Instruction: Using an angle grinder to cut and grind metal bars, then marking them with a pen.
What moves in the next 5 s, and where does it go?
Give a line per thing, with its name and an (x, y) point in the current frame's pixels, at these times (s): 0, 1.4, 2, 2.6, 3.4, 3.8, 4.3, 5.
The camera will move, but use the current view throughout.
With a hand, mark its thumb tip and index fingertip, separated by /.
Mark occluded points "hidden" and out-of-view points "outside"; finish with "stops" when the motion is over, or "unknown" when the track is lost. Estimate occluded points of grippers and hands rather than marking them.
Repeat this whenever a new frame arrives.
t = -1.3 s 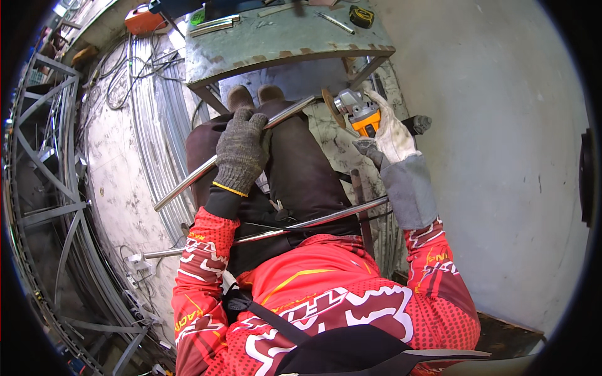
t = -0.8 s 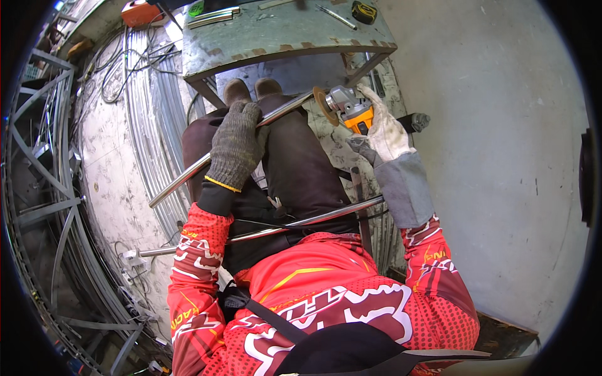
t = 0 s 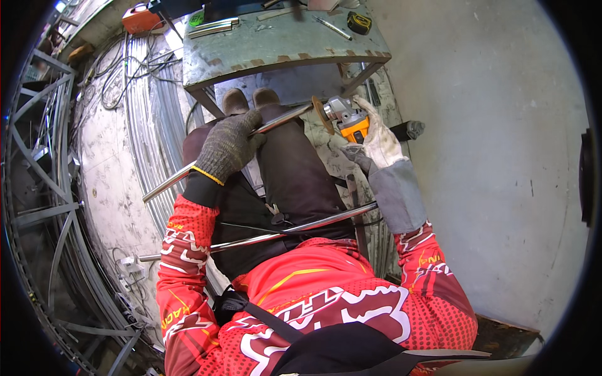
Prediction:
orange angle grinder: (350, 121) (347, 123) (348, 123) (347, 121) (343, 118) (351, 119) (407, 114) (419, 136)
shorter shiny steel tube: (226, 149) (221, 143) (222, 141) (220, 137) (218, 140) (227, 149) (236, 165) (236, 158)
left hand: (262, 136)/(257, 125) (254, 131)/(252, 120) (256, 133)/(252, 119) (253, 129)/(247, 118) (254, 132)/(245, 120) (260, 134)/(254, 127) (283, 151)/(271, 147) (257, 222)/(257, 202)
right hand: (343, 142)/(357, 99) (340, 145)/(351, 101) (340, 147)/(353, 100) (338, 145)/(353, 99) (334, 145)/(351, 96) (341, 140)/(356, 96) (392, 123)/(392, 123) (406, 137)/(401, 133)

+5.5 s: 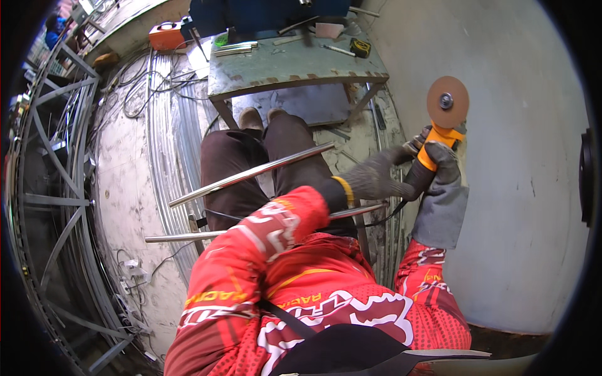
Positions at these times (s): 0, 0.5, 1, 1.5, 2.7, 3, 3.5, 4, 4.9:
orange angle grinder: (439, 141) (435, 132) (333, 81) (176, 83) (260, 60) (255, 61) (245, 63) stops
shorter shiny steel tube: (252, 172) (252, 172) (252, 172) (252, 172) (282, 158) (287, 170) (289, 161) (283, 169) (286, 189)
longer shiny steel tube: (273, 227) (273, 227) (273, 227) (273, 227) (297, 190) (308, 189) (298, 178) (293, 182) (314, 202)
left hand: (408, 191)/(409, 154) (436, 188)/(430, 157) (331, 150)/(328, 120) (181, 124)/(162, 108) (238, 87)/(234, 69) (237, 89)/(235, 71) (185, 116)/(185, 107) (210, 201)/(198, 174) (217, 210)/(217, 190)
right hand: (429, 145)/(425, 132) (453, 139)/(421, 116) (372, 154)/(376, 116) (276, 233)/(255, 221) (351, 158)/(340, 147) (348, 160)/(337, 151) (354, 152)/(337, 142) (355, 154)/(334, 147) (360, 191)/(349, 179)

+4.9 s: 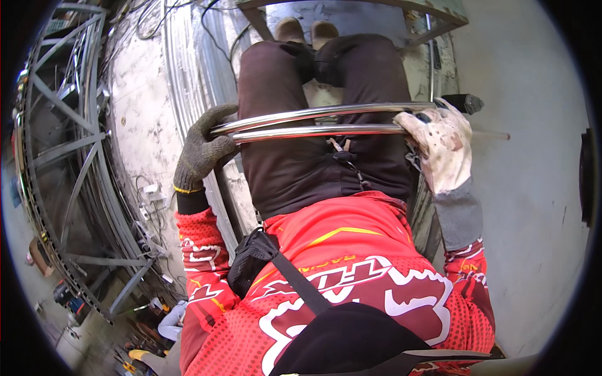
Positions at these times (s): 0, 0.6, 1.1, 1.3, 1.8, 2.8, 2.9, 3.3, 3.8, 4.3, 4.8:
shorter shiny steel tube: (322, 112) (334, 105) (309, 85) (301, 88) (307, 82) stops
longer shiny steel tube: (353, 130) (380, 116) (320, 90) (303, 94) (302, 91) (295, 94) (295, 93) (293, 95) stops
left hand: (234, 138)/(235, 112) (226, 132)/(228, 119) (229, 100)/(225, 85) (233, 112)/(220, 81) (245, 105)/(230, 86) (181, 100)/(234, 83) (188, 98)/(238, 81) (189, 97)/(233, 85) (237, 117)/(226, 86) (237, 136)/(224, 107) (233, 131)/(225, 109)
right hand: (417, 134)/(407, 117) (428, 114)/(420, 82) (429, 93)/(420, 76) (434, 91)/(421, 75) (434, 85)/(419, 63) (454, 88)/(433, 66) stops

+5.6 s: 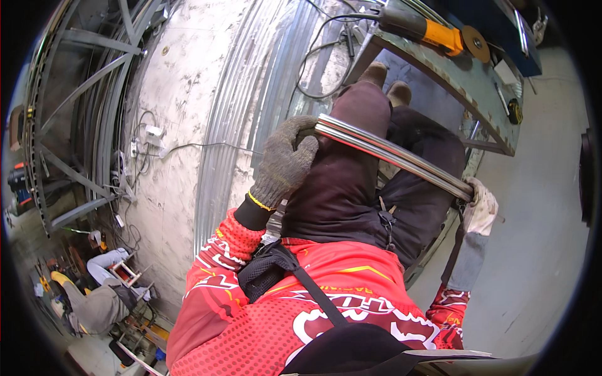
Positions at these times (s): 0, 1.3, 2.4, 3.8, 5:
longer shiny steel tube: (404, 163) (410, 163) (407, 165) (416, 174) (406, 172)
left hand: (309, 139)/(313, 122) (315, 134)/(319, 124) (432, 179)/(432, 168) (405, 176)/(416, 153) (404, 180)/(411, 157)
right hand: (476, 200)/(470, 179) (479, 196)/(474, 178) (477, 198)/(472, 180) (501, 162)/(507, 146) (488, 72)/(484, 70)

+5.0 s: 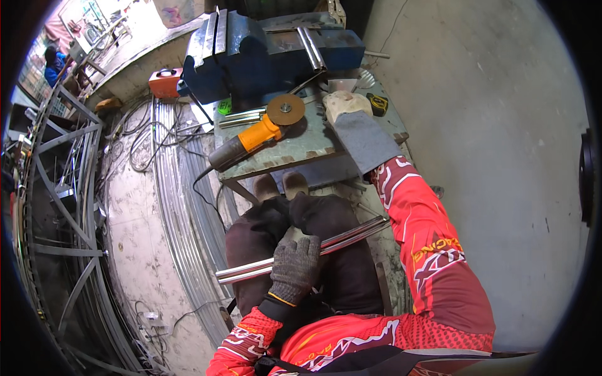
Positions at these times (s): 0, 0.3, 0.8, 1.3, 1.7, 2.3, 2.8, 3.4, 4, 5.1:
longer shiny steel tube: (320, 252) (325, 252) (323, 252) (325, 250) (326, 251) (336, 242) (344, 237) (344, 237) (337, 238) (310, 249)
white marker pen: hidden hidden hidden hidden hidden (424, 212) (419, 230) (424, 241) (384, 238) (380, 229)
right hand: (335, 104)/(334, 104) (338, 108)/(339, 106) (344, 107)/(343, 102) (342, 109)/(336, 105) (338, 94)/(329, 89) (426, 217)/(420, 196) (418, 236)/(415, 221) (442, 250)/(421, 220) (396, 255)/(383, 233) (388, 232)/(372, 226)

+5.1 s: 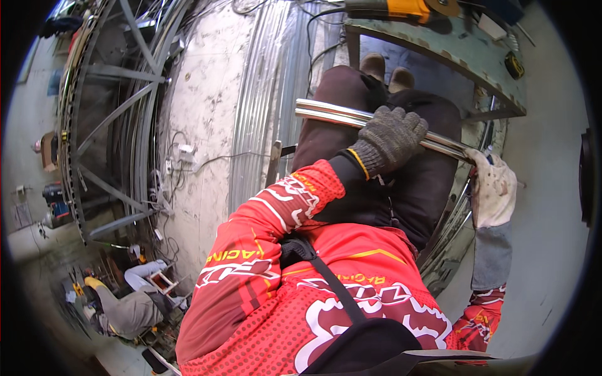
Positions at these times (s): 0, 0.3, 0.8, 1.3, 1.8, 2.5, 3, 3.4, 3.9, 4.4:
shorter shiny steel tube: (388, 125) (391, 122) (396, 124) (400, 126) stops
longer shiny steel tube: (400, 138) (403, 135) (417, 141) (426, 144) stops
white marker pen: (476, 162) (492, 156) (517, 175) (509, 180) (495, 152) (498, 151) (493, 149) (489, 150) (497, 154) (498, 156)
left hand: (419, 150)/(420, 125) (420, 150)/(420, 126) (408, 146)/(412, 122) (403, 143)/(407, 120) (399, 138)/(405, 115) (401, 139)/(407, 116) (397, 135)/(403, 114) (400, 139)/(404, 115) stops
right hand: (482, 169)/(474, 151) (494, 166)/(487, 145) (506, 164)/(505, 151) (499, 169)/(499, 160) (484, 127)/(479, 125) (491, 150)/(489, 141) (489, 150)/(488, 140) (476, 142)/(480, 134) (481, 146)/(482, 138) (484, 145)/(482, 137)

